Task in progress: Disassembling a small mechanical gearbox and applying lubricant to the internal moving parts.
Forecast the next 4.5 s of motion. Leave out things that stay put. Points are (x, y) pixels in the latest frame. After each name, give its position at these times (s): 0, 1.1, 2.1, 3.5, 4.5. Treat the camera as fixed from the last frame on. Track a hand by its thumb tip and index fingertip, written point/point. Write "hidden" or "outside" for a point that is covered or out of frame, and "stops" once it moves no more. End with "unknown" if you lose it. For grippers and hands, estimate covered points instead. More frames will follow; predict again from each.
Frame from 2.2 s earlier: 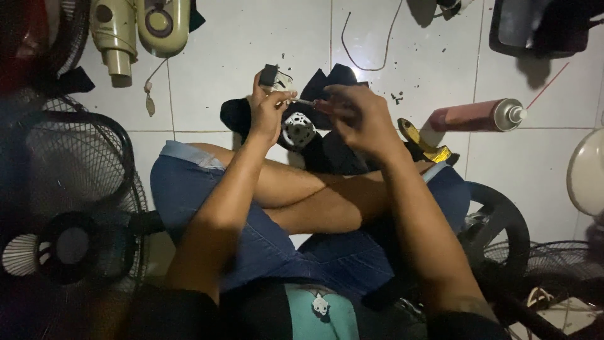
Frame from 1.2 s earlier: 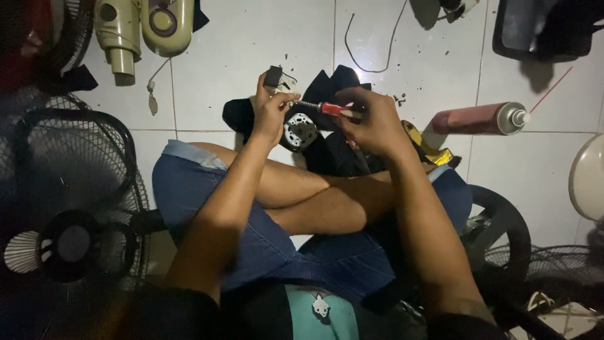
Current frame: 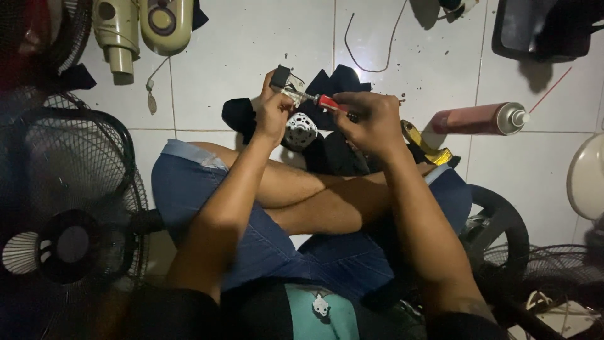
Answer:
red-handled screwdriver: (327, 102) (330, 104) (332, 102) (343, 77) (346, 75)
white plastic gearbox housing: (291, 98) (292, 97) (294, 99) (316, 123) (313, 122)
white gearbox cover with black capacitor: (287, 87) (289, 85) (290, 87) (317, 113) (315, 111)
left hand: (288, 101)/(285, 73) (292, 99)/(285, 71) (291, 101)/(286, 73) (305, 114)/(321, 106) (312, 102)/(319, 113)
right hand: (333, 113)/(334, 99) (331, 117)/(333, 93) (336, 116)/(341, 91) (322, 110)/(331, 95) (327, 99)/(335, 85)

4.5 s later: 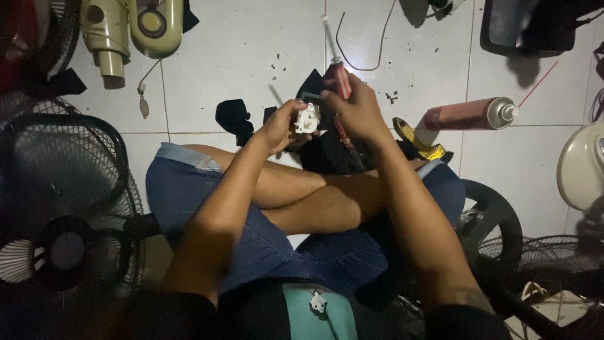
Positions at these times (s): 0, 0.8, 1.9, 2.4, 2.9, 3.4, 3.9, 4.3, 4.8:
red-handled screwdriver: (339, 74) (341, 101) (337, 101) (333, 102) (336, 100) (348, 108) (336, 106) stops
white plastic gearbox housing: (307, 121) (289, 99) (290, 100) (290, 99) (294, 102) (297, 102) (298, 103) (301, 105) (306, 110)
white gearbox cover with black capacitor: (309, 110) (284, 87) (284, 87) (285, 88) (291, 90) (292, 89) (295, 91) (299, 94) (304, 98)
left hand: (306, 101)/(313, 112) (287, 95)/(283, 81) (292, 97)/(285, 77) (294, 97)/(286, 83) (299, 99)/(292, 82) (298, 98)/(292, 77) (304, 105)/(296, 80) (305, 106)/(299, 86) (304, 106)/(305, 88)
right hand: (321, 97)/(328, 84) (342, 104)/(353, 95) (344, 107)/(349, 98) (341, 116)/(341, 87) (338, 128)/(333, 90) (337, 111)/(331, 108) (313, 100)/(316, 99) (313, 101)/(318, 100) (322, 102)/(320, 98)

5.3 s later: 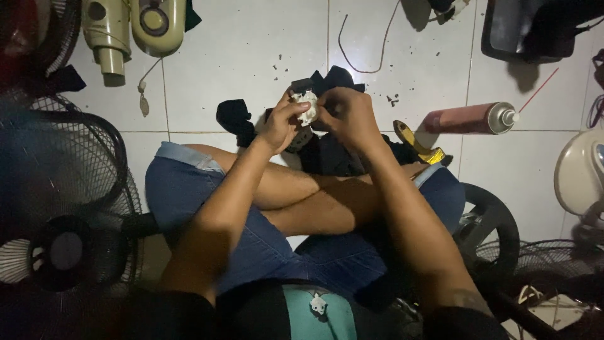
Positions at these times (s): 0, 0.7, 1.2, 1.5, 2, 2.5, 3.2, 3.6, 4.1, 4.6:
left hand: (305, 105)/(307, 87) (308, 100)/(313, 93) (309, 99)/(314, 92) (307, 106)/(318, 90) (301, 105)/(310, 86) (313, 125)/(319, 89) (312, 128)/(316, 94) (314, 129)/(320, 92) (315, 131)/(319, 98) (319, 132)/(320, 95)
right hand: (318, 109)/(320, 103) (323, 106)/(320, 101) (324, 106)/(322, 105) (329, 103)/(325, 104) (323, 107)/(326, 104) (326, 107)/(324, 103) (319, 116)/(318, 107) (320, 110)/(318, 104) stops

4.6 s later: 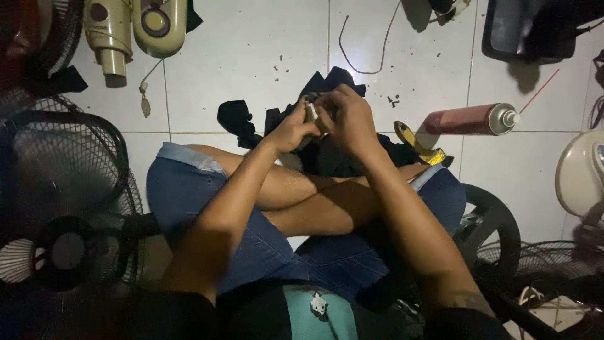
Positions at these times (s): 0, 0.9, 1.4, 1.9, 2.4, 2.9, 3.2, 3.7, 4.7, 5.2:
red-handled screwdriver: hidden hidden hidden hidden hidden (364, 130) (365, 120) hidden hidden (318, 85)
white plastic gearbox housing: (311, 114) (316, 124) (315, 124) (314, 124) (316, 124) (308, 116) (300, 107) (294, 105) (248, 83) (246, 85)
white gearbox cover with black capacitor: (313, 103) (320, 113) (320, 114) (319, 114) (322, 114) (338, 100) (342, 87) (331, 97) (324, 100) (324, 100)
left hand: (320, 132)/(322, 96) (315, 111)/(318, 93) (314, 97)/(315, 96) (312, 96)/(313, 95) (316, 88)/(321, 118) (298, 85)/(318, 101) (285, 77)/(305, 92) (283, 80)/(297, 91) (221, 70)/(241, 70) (216, 66)/(239, 66)
right hand: (318, 109)/(323, 105) (334, 110)/(329, 98) (337, 108)/(330, 98) (329, 109)/(329, 103) (329, 107)/(330, 101) (352, 92)/(355, 87) (358, 79)/(361, 78) (344, 93)/(349, 93) (326, 79)/(329, 74) (283, 78)/(281, 76)

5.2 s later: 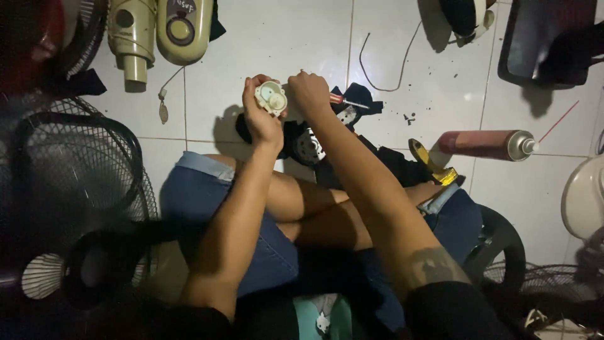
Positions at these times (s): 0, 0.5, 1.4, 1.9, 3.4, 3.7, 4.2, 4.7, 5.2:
red-handled screwdriver: (336, 98) (352, 108) (393, 131) (394, 138) (412, 127) (375, 133) (361, 132) (357, 128) (352, 126)
white plastic gearbox housing: (271, 97) (312, 108) (326, 130) (324, 129) (325, 127) (325, 128) stops
left hand: (244, 78)/(265, 79) (298, 81)/(314, 89) (325, 99)/(333, 110) (325, 102)/(331, 106) (318, 101)/(334, 119) (322, 101)/(336, 116) (321, 103)/(335, 117) (320, 102)/(328, 116) (318, 102)/(327, 117)
right hand: (302, 89)/(300, 86) (339, 100)/(339, 95) (339, 129)/(332, 121) (339, 133)/(335, 122) (433, 113)/(442, 97) (390, 127)/(391, 129) (371, 126)/(370, 132) (355, 139)/(355, 114) (356, 133)/(362, 104)

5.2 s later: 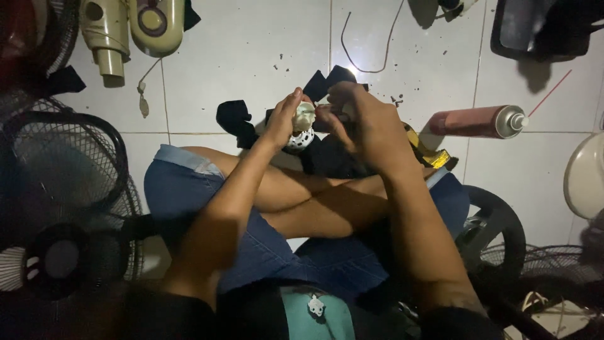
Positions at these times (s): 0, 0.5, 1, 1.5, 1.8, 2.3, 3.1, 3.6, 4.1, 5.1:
red-handled screwdriver: (326, 112) (322, 113) (322, 112) (309, 110) (304, 110) (304, 111) (308, 110) (304, 110) (306, 109) (298, 111)
white plastic gearbox housing: (304, 116) (302, 115) (300, 112) (284, 99) (277, 97) (277, 96) (278, 97) (278, 96) (274, 94) (266, 95)
left hand: (298, 90)/(311, 106) (297, 89)/(311, 103) (296, 88)/(307, 100) (273, 81)/(286, 84) (262, 80)/(277, 79) (263, 81)/(276, 80) (265, 82)/(277, 81) (265, 81)/(274, 78) (261, 79)/(271, 77) (258, 82)/(266, 75)
right hand: (331, 119)/(334, 88) (324, 122)/(324, 95) (330, 131)/(325, 99) (314, 124)/(321, 105) (308, 127)/(316, 108) (308, 125)/(316, 109) (314, 125)/(317, 109) (311, 119)/(316, 107) (312, 129)/(321, 105) (311, 131)/(305, 112)

